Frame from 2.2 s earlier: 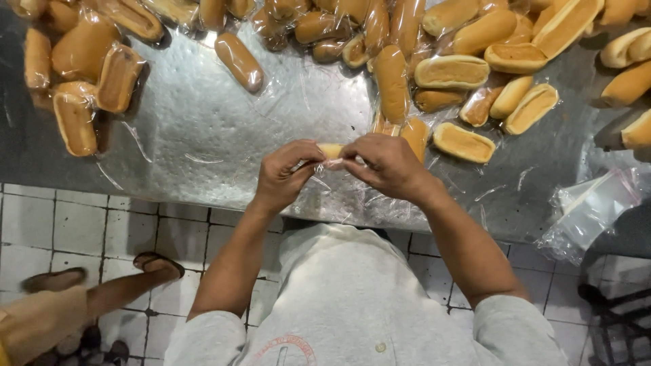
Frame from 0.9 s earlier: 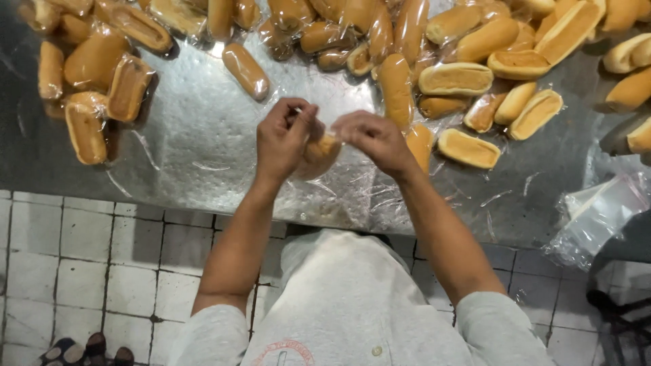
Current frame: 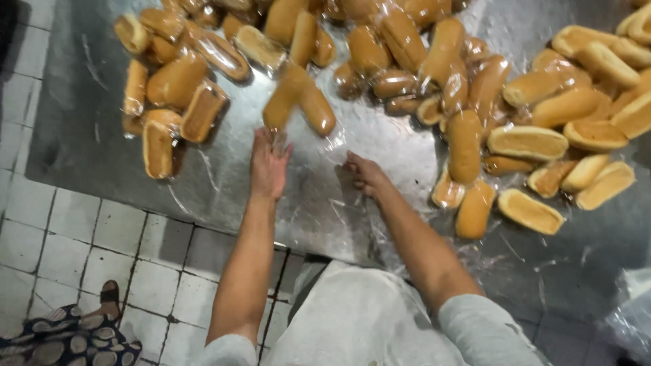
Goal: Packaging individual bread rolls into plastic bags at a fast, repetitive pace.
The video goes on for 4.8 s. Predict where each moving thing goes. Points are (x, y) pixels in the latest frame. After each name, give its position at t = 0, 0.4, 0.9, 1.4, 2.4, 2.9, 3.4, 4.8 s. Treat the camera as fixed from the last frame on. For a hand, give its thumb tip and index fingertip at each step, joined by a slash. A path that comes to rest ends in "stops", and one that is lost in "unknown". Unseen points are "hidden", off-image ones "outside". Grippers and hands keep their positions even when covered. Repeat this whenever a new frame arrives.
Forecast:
bread roll in clear bag: (285, 97) (305, 51) stops
bread roll in clear bag: (314, 106) (329, 125) (410, 217) (454, 251) (463, 253) (400, 201) (344, 36) hidden
bread roll in clear bag: (465, 145) (465, 145) (465, 145) (465, 145) (465, 145) (465, 145) (466, 140) (471, 214)
left hand: (270, 132)/(275, 125) (315, 153)/(311, 133) (394, 205)/(397, 200) (438, 229)/(439, 217) (449, 212)/(442, 211) (384, 212)/(379, 199) (335, 130)/(327, 117) (442, 214)/(448, 215)
right hand: (348, 155)/(347, 160) (338, 133)/(342, 131) (421, 214)/(420, 208) (474, 245)/(472, 241) (481, 246)/(483, 203) (411, 217)/(411, 218) (455, 170)/(473, 165) (491, 231)/(494, 226)

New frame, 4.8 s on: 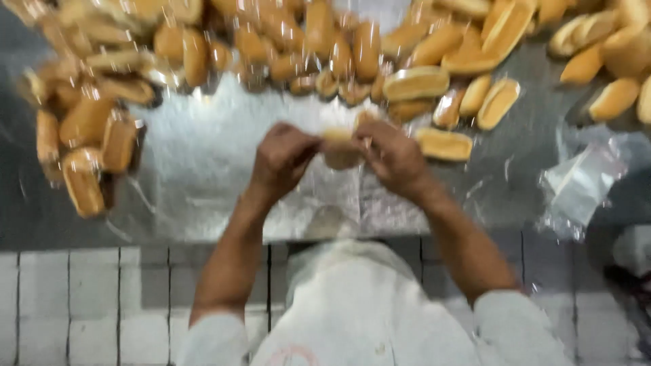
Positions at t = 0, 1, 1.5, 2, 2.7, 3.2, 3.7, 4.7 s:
bread roll in clear bag: (340, 147) (349, 162) (341, 160) (338, 175) (314, 150) (328, 193) (188, 58) (161, 81)
bread roll in clear bag: (361, 133) (361, 133) (361, 133) (361, 133) (361, 133) (361, 133) (352, 134) (319, 171)
left hand: (322, 157)/(323, 155) (347, 167)/(343, 172) (341, 169)/(340, 169) (332, 170)/(328, 168) (299, 139)/(299, 140) (326, 215)/(319, 201) (178, 144)/(192, 139) (332, 197)/(335, 174)
right hand: (357, 155)/(358, 150) (346, 173)/(352, 167) (356, 176)/(361, 174) (381, 168)/(376, 169) (334, 143)/(334, 143) (342, 215)/(344, 218) (366, 161)/(356, 151) (361, 173)/(368, 162)

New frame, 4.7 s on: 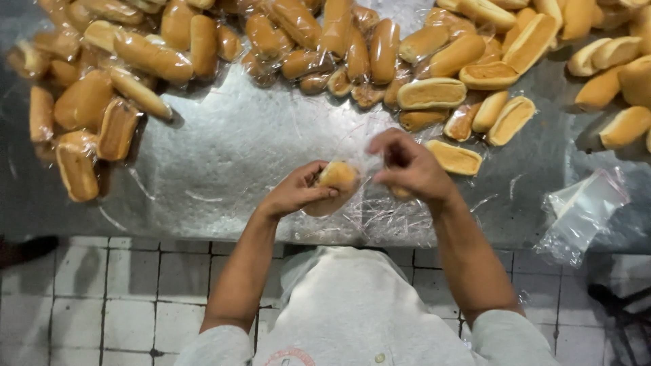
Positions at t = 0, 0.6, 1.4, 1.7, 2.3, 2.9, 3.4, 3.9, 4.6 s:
bread roll in clear bag: (334, 185) (350, 197) (351, 189) (358, 169) (334, 171) outside outside stops
bread roll in clear bag: (404, 156) (404, 156) (404, 156) (404, 156) (404, 156) (401, 153) (407, 184) (432, 227) (432, 228)
left hand: (336, 196)/(340, 172) (351, 200)/(357, 167) (350, 188)/(355, 173) (338, 148)/(333, 150) (322, 179)/(318, 179) (283, 135)/(279, 117) (367, 190)/(369, 149) (360, 185)/(358, 173) (353, 181)/(350, 173)
right hand: (371, 177)/(378, 166) (356, 192)/(353, 188) (354, 201)/(358, 194) (444, 157)/(444, 142) (347, 181)/(349, 181) (390, 189)/(405, 174) (383, 174)/(393, 143) (384, 180)/(383, 173) (388, 190)/(386, 185)

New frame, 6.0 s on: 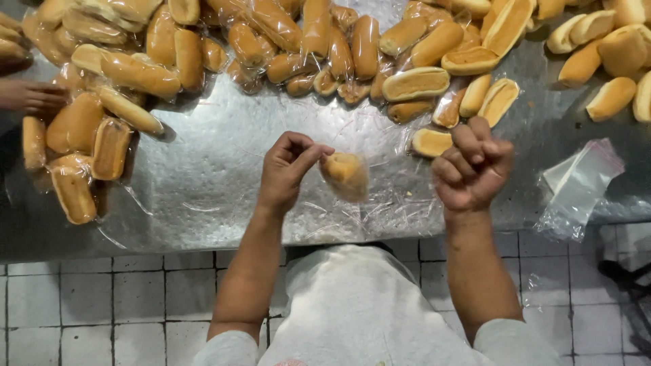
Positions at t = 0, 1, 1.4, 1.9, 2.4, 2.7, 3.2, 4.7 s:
bread roll in clear bag: (345, 175) (310, 169) (318, 151) (319, 182) outside hidden hidden hidden
bread roll in clear bag: (245, 76) (245, 76) (245, 76) (245, 76) (245, 76) (242, 42) (300, 110) (344, 189)
left hand: (325, 149)/(318, 147) (299, 147)/(296, 147) (307, 133)/(305, 135) (320, 200)/(323, 186) (236, 69)/(234, 76) (257, 39)/(228, 40) (310, 137)/(275, 92) (345, 190)/(348, 181)
right hand: (488, 148)/(487, 148) (391, 172)/(390, 137) (345, 130)/(345, 130) (343, 189)/(343, 186) (467, 253)/(460, 253) (427, 267)/(431, 258) (326, 123)/(346, 89) (348, 206)/(356, 203)

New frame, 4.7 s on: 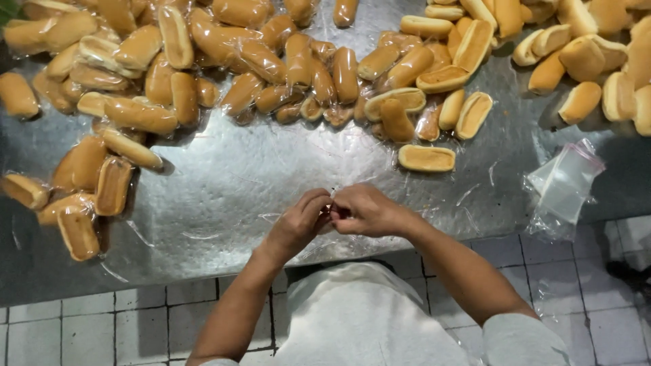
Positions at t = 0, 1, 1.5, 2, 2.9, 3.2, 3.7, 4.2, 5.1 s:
bread roll in clear bag: (331, 209) (324, 185) (296, 159) (305, 200) hidden hidden hidden hidden hidden
bread roll in clear bag: hidden hidden hidden hidden (320, 111) (334, 223) (349, 180) (345, 191) (333, 193)
left hand: (331, 210)/(333, 201) (306, 166)/(302, 169) (278, 143)/(280, 149) (315, 217)/(305, 192) (265, 171)/(263, 162) (329, 211)/(333, 187) (335, 189)/(335, 185) (335, 192)/(335, 193) (327, 185)/(327, 181)
right hand: (335, 225)/(343, 221) (424, 163)/(425, 149) (309, 146)/(308, 146) (320, 198)/(318, 200) (319, 126)/(313, 120) (341, 205)/(333, 204) (367, 186)/(361, 181) (356, 201)/(354, 197) (348, 178)/(352, 177)

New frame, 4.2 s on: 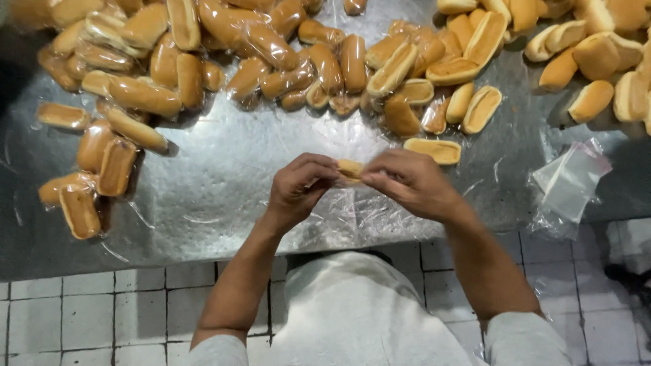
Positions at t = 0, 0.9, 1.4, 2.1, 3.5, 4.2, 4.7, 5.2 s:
bread roll in clear bag: (349, 172) (337, 174) (334, 172) (328, 172) (190, 138) hidden hidden hidden
bread roll in clear bag: hidden (324, 143) (324, 143) (324, 143) (323, 162) (299, 177) (343, 171) (328, 190)
left hand: (339, 173)/(339, 174) (331, 166)/(331, 162) (339, 176)/(335, 176) (330, 170)/(328, 164) (162, 167)/(175, 158) (307, 187)/(303, 163) (326, 176)/(321, 171) (334, 194)/(334, 183)
right hand: (360, 182)/(358, 178) (353, 159)/(356, 159) (335, 185)/(343, 180) (331, 184)/(340, 180) (345, 166)/(326, 148) (314, 162)/(314, 155) (357, 178)/(355, 170) (330, 209)/(337, 202)

